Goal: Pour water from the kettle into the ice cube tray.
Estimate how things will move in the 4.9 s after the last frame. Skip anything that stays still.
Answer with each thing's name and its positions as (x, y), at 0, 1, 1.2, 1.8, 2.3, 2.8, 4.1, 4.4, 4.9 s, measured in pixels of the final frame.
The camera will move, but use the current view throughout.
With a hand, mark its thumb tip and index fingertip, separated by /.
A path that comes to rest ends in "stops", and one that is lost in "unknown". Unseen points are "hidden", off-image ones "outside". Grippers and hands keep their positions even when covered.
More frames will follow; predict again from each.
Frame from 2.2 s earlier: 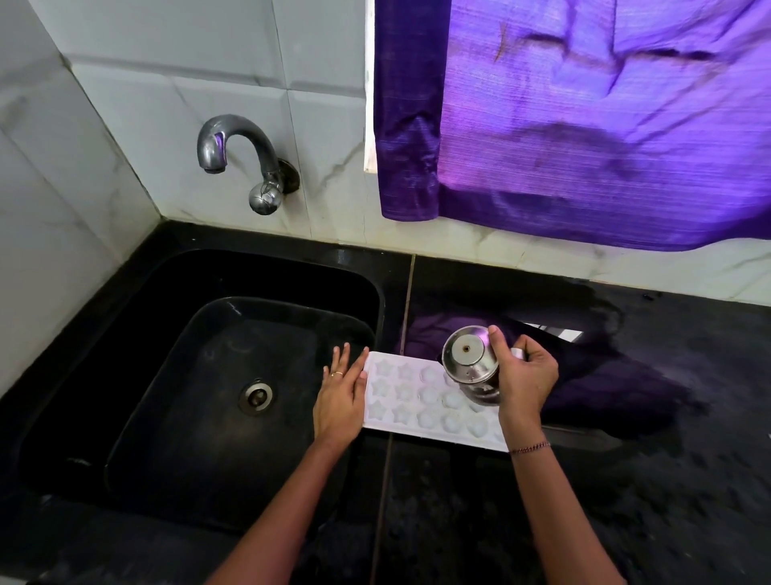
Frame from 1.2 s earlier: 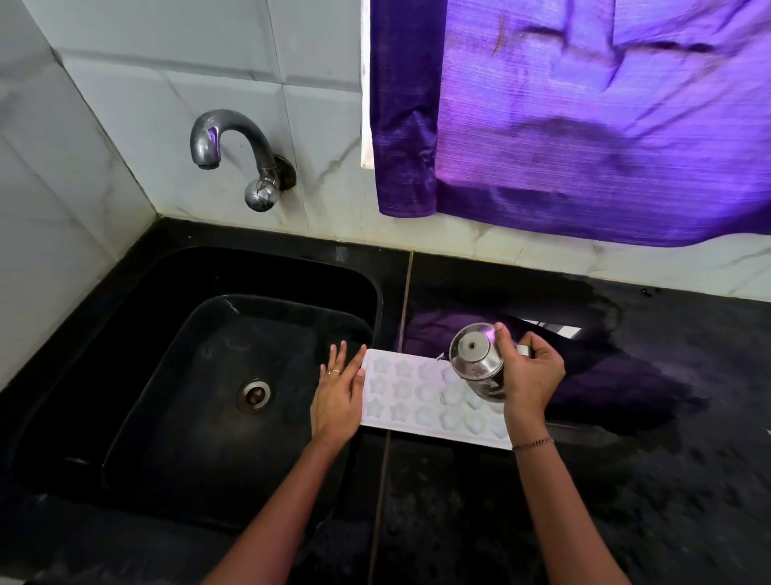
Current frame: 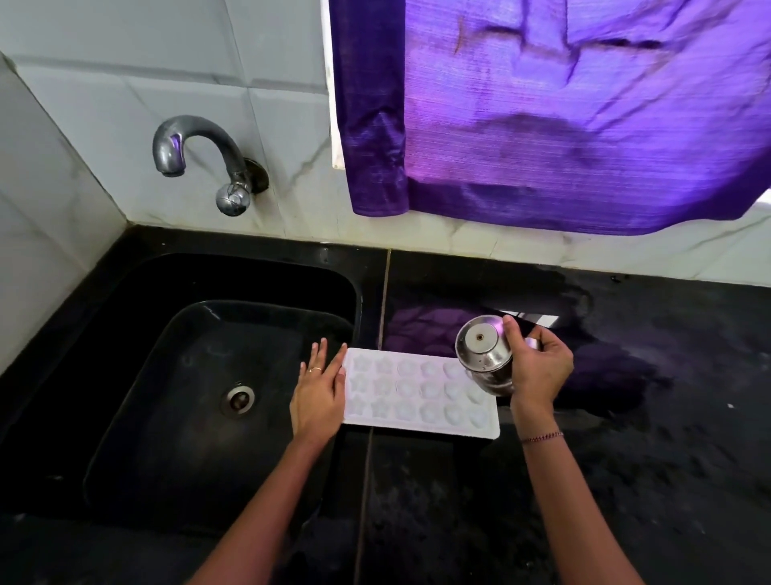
small steel kettle with lid: (488, 352) (489, 363) (497, 367) (509, 370) (505, 368) (516, 370) (522, 377) (530, 378) (539, 397)
right hand: (506, 316)/(522, 350) (515, 329)/(531, 367) (525, 335)/(542, 374) (528, 337)/(545, 375) (525, 335)/(536, 369) (545, 340)/(562, 378) (546, 348)/(559, 387) (560, 352)/(574, 391) (567, 371)/(584, 412)

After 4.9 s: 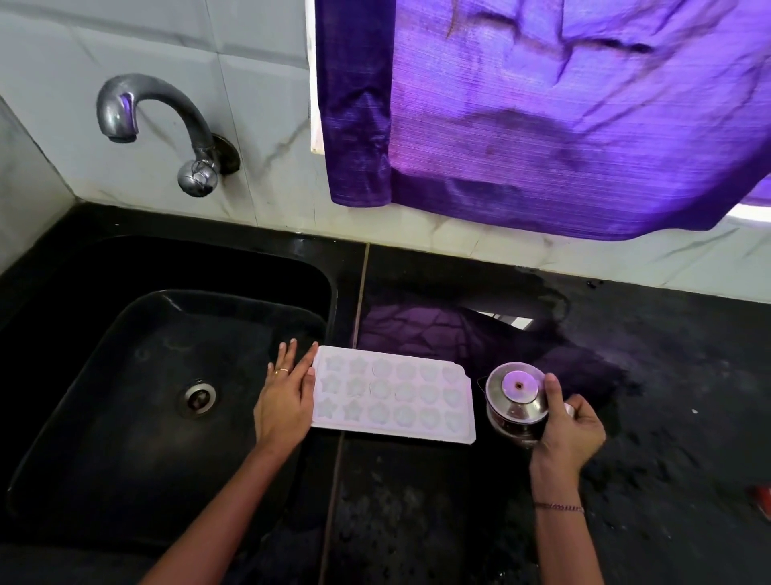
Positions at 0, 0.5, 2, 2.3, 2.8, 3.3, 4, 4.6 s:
small steel kettle with lid: (518, 402) (509, 405) (487, 391) (481, 388) (480, 385) (470, 383) (453, 378) (453, 379)
right hand: (547, 375)/(563, 419) (534, 376)/(553, 422) (508, 362)/(527, 403) (498, 360)/(512, 396) (499, 356)/(513, 393) (495, 352)/(513, 394) (466, 346)/(489, 386) (474, 346)/(494, 388)

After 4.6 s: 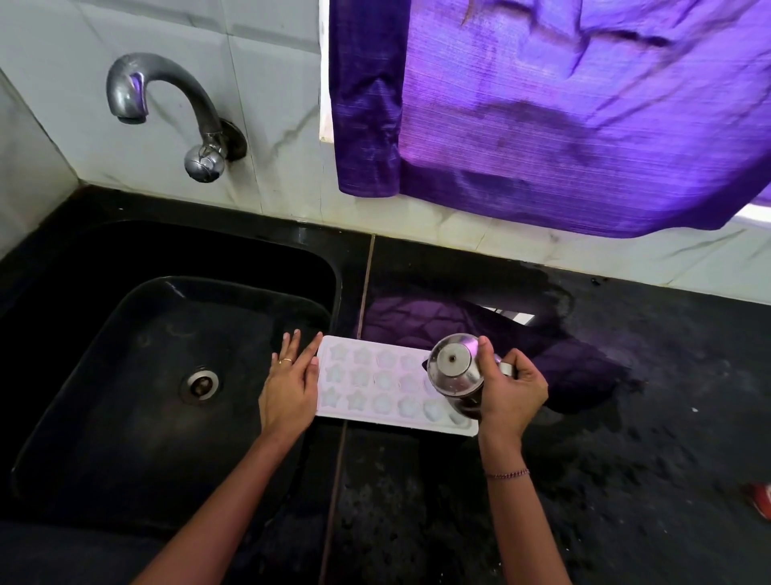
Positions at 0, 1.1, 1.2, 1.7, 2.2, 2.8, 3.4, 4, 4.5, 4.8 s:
small steel kettle with lid: (459, 372) (435, 364) (436, 365) (416, 361) (407, 357) (404, 355) (394, 355) (393, 352) (385, 348) (380, 347)
right hand: (480, 339)/(500, 381) (452, 333)/(469, 371) (454, 332)/(470, 371) (436, 325)/(455, 363) (423, 323)/(441, 358) (423, 319)/(443, 359) (408, 321)/(431, 356) (411, 316)/(432, 353) (402, 311)/(423, 348) (393, 313)/(414, 348)

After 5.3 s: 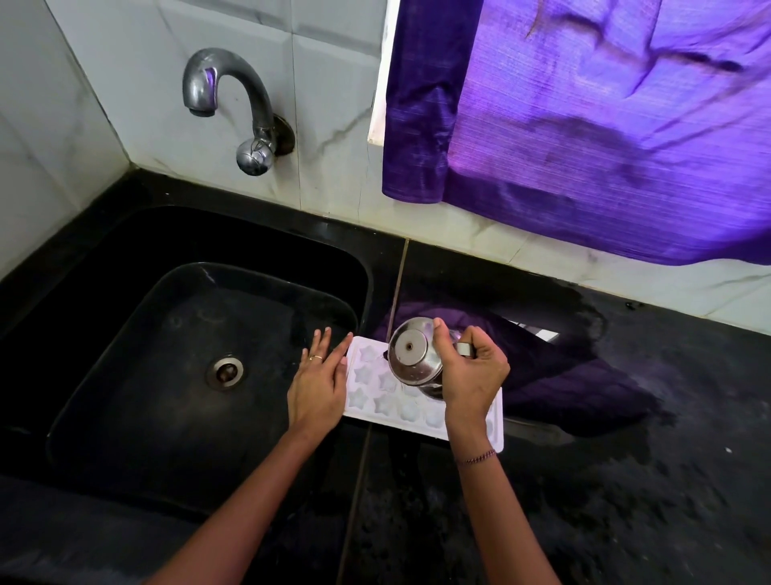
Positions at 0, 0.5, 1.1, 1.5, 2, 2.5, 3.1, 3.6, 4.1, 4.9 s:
small steel kettle with lid: (419, 356) (416, 377) (401, 389) (403, 385) (427, 384) (435, 400) (439, 393) (456, 401) (464, 411) (466, 403)
right hand: (436, 322)/(457, 361) (438, 341)/(461, 383) (413, 357)/(431, 393) (414, 352)/(442, 389) (451, 348)/(477, 394) (454, 370)/(473, 409) (449, 363)/(476, 404) (479, 366)/(502, 414) (484, 382)/(499, 422) (478, 369)/(500, 413)

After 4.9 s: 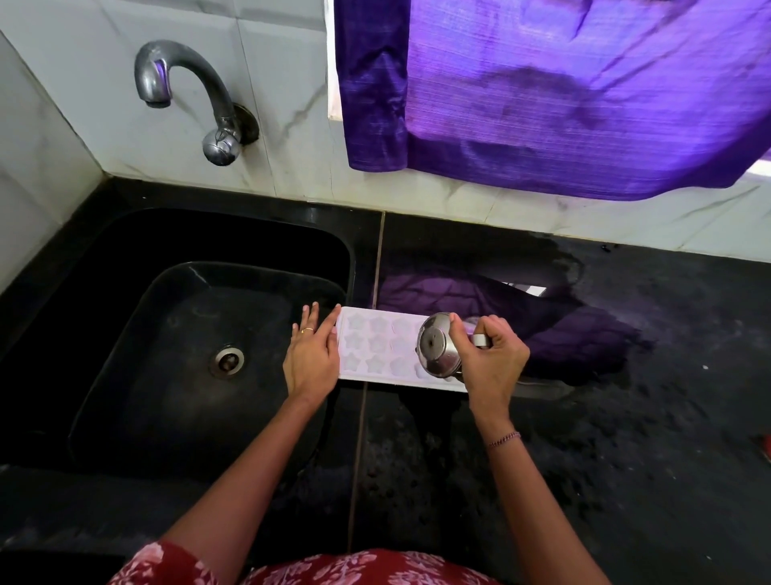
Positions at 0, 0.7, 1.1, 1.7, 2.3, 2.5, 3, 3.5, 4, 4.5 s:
small steel kettle with lid: (445, 346) (466, 355) (467, 357) (467, 354) (490, 359) (497, 361) (501, 356) (513, 352) (522, 368) (520, 367)
right hand: (452, 314)/(476, 350) (485, 324)/(506, 362) (475, 330)/(502, 363) (476, 324)/(503, 358) (508, 329)/(528, 370) (512, 334)/(533, 373) (507, 332)/(529, 362) (537, 322)/(557, 366) (543, 340)/(558, 379) (530, 342)/(548, 376)

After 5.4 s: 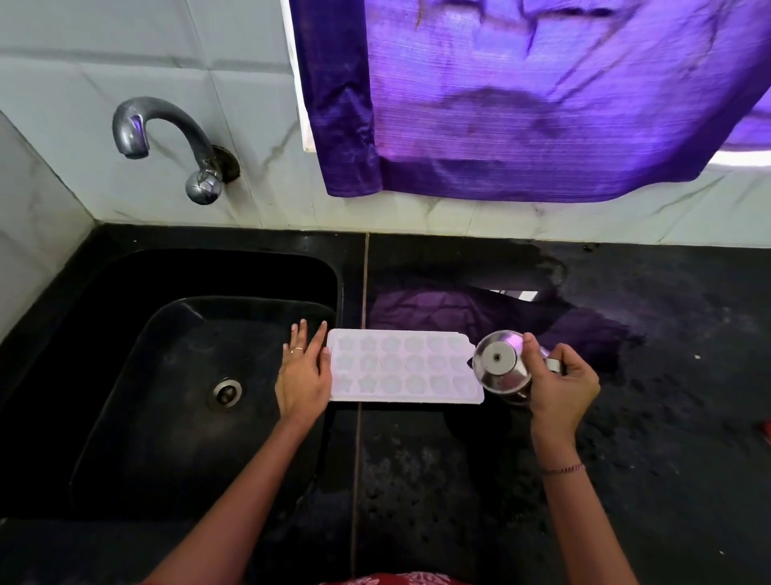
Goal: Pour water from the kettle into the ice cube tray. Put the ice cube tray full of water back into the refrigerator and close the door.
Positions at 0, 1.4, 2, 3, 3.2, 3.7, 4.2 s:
small steel kettle with lid: (505, 365) (397, 286) stops
white ice cube tray: (402, 365) (402, 365) (402, 365) (395, 372) (379, 386) (281, 467) outside
left hand: (324, 346)/(320, 320) (383, 263)/(384, 265) (348, 298)/(330, 283) (319, 376)/(317, 375) (297, 400)/(295, 398) (177, 555)/(179, 549) outside
right hand: (525, 335)/(547, 376) (411, 258)/(410, 254) (445, 290)/(451, 279) (470, 375)/(469, 372) (456, 379)/(454, 375) (360, 400)/(357, 393) (257, 536)/(254, 521)

